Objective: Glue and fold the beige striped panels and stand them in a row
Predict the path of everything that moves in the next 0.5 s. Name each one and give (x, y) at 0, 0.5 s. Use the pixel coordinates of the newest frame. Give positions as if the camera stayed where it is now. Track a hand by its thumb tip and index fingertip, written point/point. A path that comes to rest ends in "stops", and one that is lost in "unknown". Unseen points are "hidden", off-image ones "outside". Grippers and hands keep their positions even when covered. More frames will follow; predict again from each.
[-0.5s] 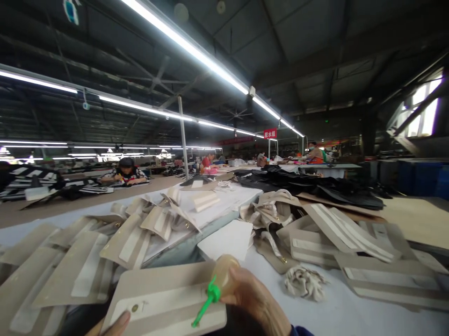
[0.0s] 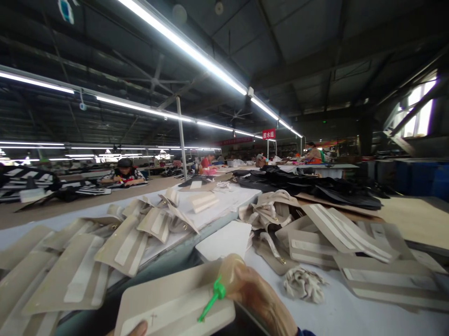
glue bottle with green nozzle: (228, 276) (247, 250)
right hand: (235, 267)/(227, 266) (248, 249)/(240, 247)

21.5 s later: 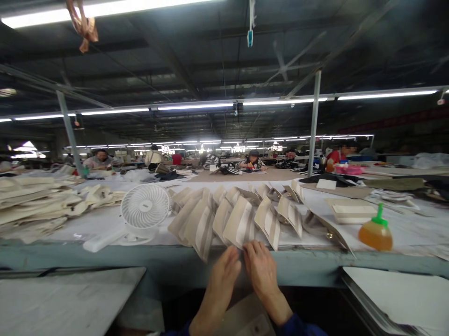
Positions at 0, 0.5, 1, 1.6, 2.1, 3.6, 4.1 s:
left hand: (239, 263)/(235, 249) (246, 246)/(243, 240) (244, 235)/(243, 233) (244, 238)/(245, 239) (244, 240)/(244, 239) (243, 239)/(243, 239) (240, 239)/(240, 238)
right hand: (244, 251)/(246, 250) (248, 248)/(250, 245) (246, 240)/(247, 236) (244, 245)/(247, 240) (244, 245)/(247, 240) (244, 238)/(246, 236) (248, 232)/(249, 232)

